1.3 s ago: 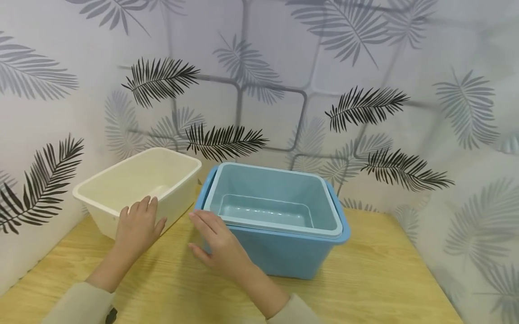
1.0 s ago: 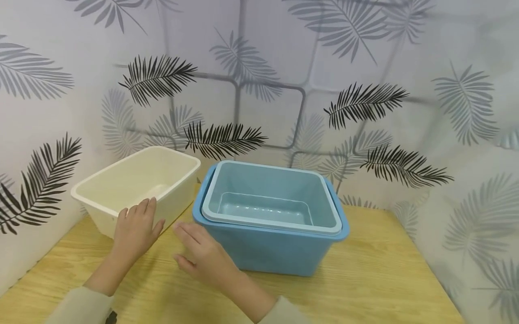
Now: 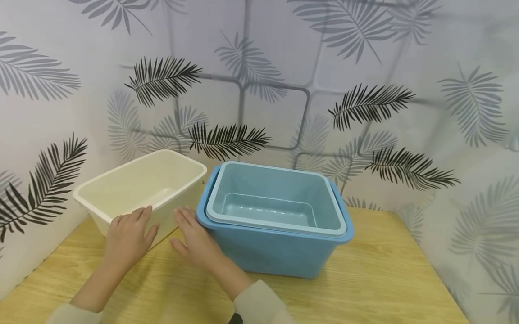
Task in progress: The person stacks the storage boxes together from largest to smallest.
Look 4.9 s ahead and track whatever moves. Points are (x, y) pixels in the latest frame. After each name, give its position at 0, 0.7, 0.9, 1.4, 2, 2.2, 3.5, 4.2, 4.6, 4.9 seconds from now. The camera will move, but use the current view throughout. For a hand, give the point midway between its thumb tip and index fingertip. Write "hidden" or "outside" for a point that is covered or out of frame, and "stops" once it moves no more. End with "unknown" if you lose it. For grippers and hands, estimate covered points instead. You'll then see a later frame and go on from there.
white plastic storage box: (141, 195) (140, 197) (140, 197) (140, 199) (139, 206) (138, 206) (134, 218) (122, 226) (116, 223) (116, 214)
left hand: (165, 213) (162, 213) (167, 213) (161, 217) (142, 223) (140, 223) (122, 238) (100, 243) (93, 241) (95, 232)
right hand: (181, 219) (178, 214) (180, 214) (181, 214) (180, 215) (180, 217) (180, 227) (172, 228) (167, 226) (169, 218)

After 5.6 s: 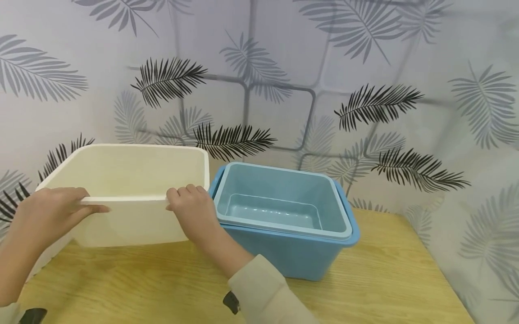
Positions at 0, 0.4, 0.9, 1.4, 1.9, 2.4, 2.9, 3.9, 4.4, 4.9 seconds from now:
white plastic storage box: (129, 193) (129, 181) (127, 166) (131, 152) (149, 144) (170, 145) (185, 150) (217, 151) (232, 152) (244, 155)
left hand: (105, 209) (101, 198) (100, 181) (104, 170) (118, 158) (140, 159) (155, 163) (190, 163) (206, 163) (217, 165)
right hand: (181, 200) (182, 189) (185, 176) (190, 163) (202, 155) (221, 157) (234, 160) (262, 162) (275, 164) (285, 167)

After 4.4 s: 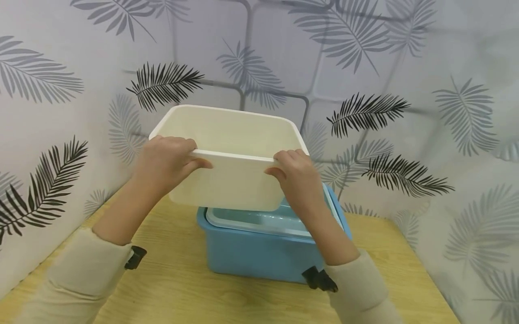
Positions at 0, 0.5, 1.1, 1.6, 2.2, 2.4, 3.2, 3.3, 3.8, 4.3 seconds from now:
white plastic storage box: (229, 156) (240, 158) (255, 158) (266, 160) (277, 166) (280, 170) (279, 181) (279, 183) (279, 188) (277, 193)
left hand: (203, 166) (214, 168) (232, 168) (243, 170) (253, 176) (256, 179) (257, 192) (257, 194) (257, 202) (257, 209)
right hand: (270, 168) (280, 170) (296, 171) (307, 173) (318, 179) (319, 181) (317, 194) (317, 196) (315, 203) (312, 211)

